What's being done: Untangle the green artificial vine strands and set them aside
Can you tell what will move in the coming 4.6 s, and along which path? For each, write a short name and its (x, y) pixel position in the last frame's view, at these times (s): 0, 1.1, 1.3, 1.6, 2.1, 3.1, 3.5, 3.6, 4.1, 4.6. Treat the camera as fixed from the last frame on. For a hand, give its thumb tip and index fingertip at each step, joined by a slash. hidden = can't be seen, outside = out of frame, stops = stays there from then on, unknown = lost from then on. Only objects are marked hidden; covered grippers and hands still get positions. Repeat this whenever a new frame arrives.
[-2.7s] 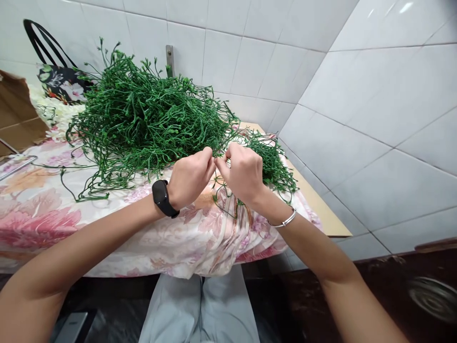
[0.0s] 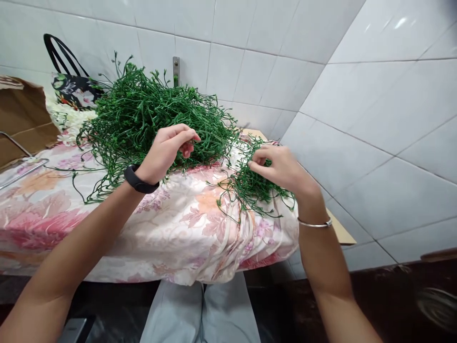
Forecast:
single green vine strand: (187, 157) (223, 169) (225, 169) (227, 166) (228, 167) (233, 157) (227, 167) (224, 166) (268, 137) (318, 80)
left hand: (194, 132)/(199, 142) (220, 166)/(217, 172) (221, 162)/(213, 174) (222, 157)/(212, 174) (215, 147)/(203, 167) (231, 156)/(228, 139) (225, 157)/(216, 169) (223, 160)/(212, 173) (227, 174)/(222, 175) (229, 171)/(224, 170)
right hand: (254, 162)/(260, 169) (234, 159)/(232, 163) (237, 152)/(233, 159) (227, 152)/(230, 154) (259, 131)/(249, 139) (239, 146)/(236, 148) (234, 148)/(230, 152) (238, 144)/(234, 149) (306, 115)/(296, 122) (371, 107)/(354, 104)

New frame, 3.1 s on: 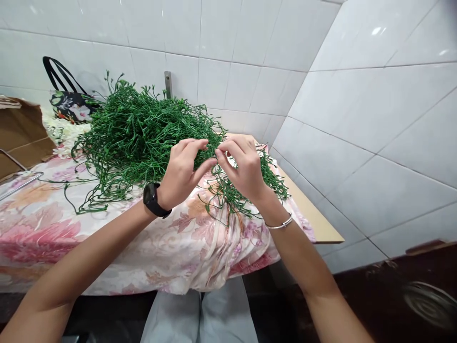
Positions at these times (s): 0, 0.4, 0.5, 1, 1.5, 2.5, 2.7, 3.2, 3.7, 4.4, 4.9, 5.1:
single green vine strand: (216, 162) (212, 171) (208, 171) (249, 142) (287, 89) (251, 144) (252, 146) (259, 143) (240, 127) (278, 102) (254, 133) (248, 142)
left hand: (213, 160)/(210, 145) (207, 162)/(201, 174) (206, 165)/(196, 178) (213, 178)/(209, 179) (213, 175)/(210, 174) (213, 179)/(216, 160) (215, 191)/(219, 169) (212, 179)/(214, 170) (203, 162)/(207, 170) (208, 170)/(208, 164) (209, 175)/(210, 166) (210, 179)/(213, 169)
right hand: (220, 151)/(219, 153) (217, 153)/(215, 157) (221, 149)/(218, 154) (282, 120)/(274, 127) (333, 112)/(320, 109) (279, 121)/(271, 121) (276, 122)/(267, 121) (289, 119)/(282, 119) (285, 122)/(278, 124) (316, 100)/(309, 103) unknown

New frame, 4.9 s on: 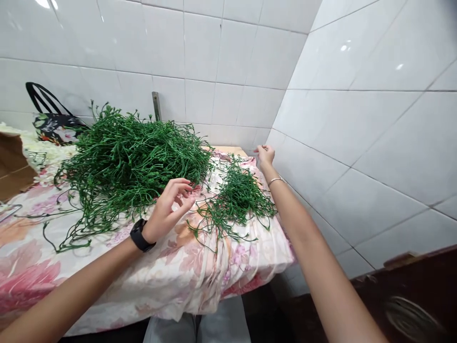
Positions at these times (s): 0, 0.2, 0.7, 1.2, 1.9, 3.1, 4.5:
tangled bunch of green vines: hidden hidden hidden (175, 146) (167, 124) (135, 104) (142, 191)
left hand: (193, 201)/(194, 192) (195, 204)/(197, 194) (197, 215)/(205, 206) (199, 217)/(208, 208) (198, 215)/(207, 205) (198, 216)/(207, 208) (150, 168)/(145, 177)

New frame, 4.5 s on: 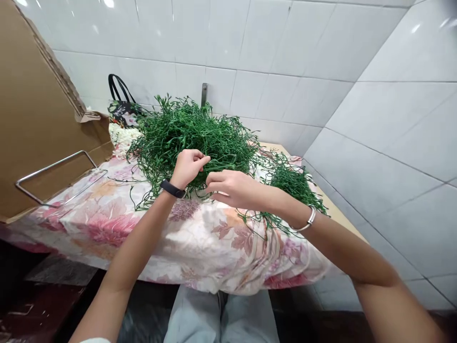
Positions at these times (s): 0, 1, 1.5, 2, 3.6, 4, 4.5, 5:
tangled bunch of green vines: (207, 176) (224, 89) (234, 76) (244, 42) (230, 184) (227, 182) (179, 171) (202, 183)
small clump of green vines: hidden hidden hidden hidden hidden (246, 97) (238, 77) (246, 121)
left hand: (213, 156)/(207, 165) (218, 158)/(218, 161) (215, 156)/(216, 159) (212, 151)/(214, 155) (235, 176)/(223, 171) (225, 179)/(224, 177) (168, 160)/(171, 160) unknown
right hand: (211, 195)/(210, 196) (236, 83)/(235, 92) (248, 23)/(244, 47) (221, 39)/(220, 66) (263, 111)/(266, 114) (278, 66)/(282, 72) (255, 39)/(248, 46) (254, 100)/(255, 111)

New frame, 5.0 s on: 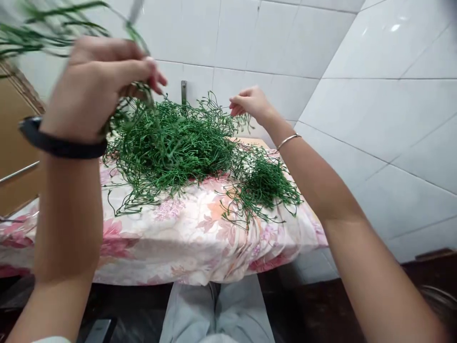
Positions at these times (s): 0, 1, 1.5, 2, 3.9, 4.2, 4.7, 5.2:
tangled bunch of green vines: (182, 179) (222, 196) (222, 205) (222, 177) hidden (232, 168) (206, 221) (195, 196)
small clump of green vines: (223, 116) (209, 110) (197, 107) (208, 112) hidden hidden hidden hidden
right hand: (228, 95)/(230, 107) (217, 113)/(216, 112) (200, 101)/(205, 106) (245, 126)/(235, 120) unknown

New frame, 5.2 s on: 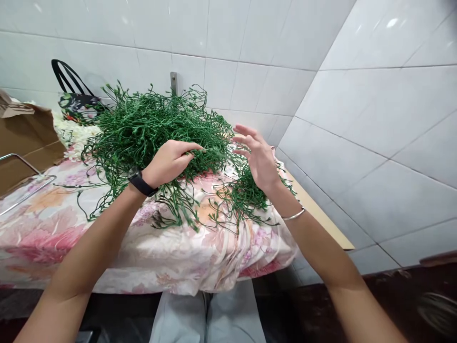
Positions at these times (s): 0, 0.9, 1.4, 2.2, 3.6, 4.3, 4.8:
tangled bunch of green vines: (179, 195) (184, 200) (185, 201) stops
left hand: (191, 154)/(205, 152) (215, 170)/(214, 155) (213, 167)/(214, 164) (214, 170)/(212, 166) (215, 168)/(211, 169) (198, 168)/(194, 174) (198, 179)/(202, 174)
right hand: (246, 138)/(235, 128) (217, 170)/(218, 169) (220, 169)/(217, 171) (220, 169)/(230, 176) (222, 164)/(221, 169) (291, 127)/(285, 133) (251, 154)/(251, 149)

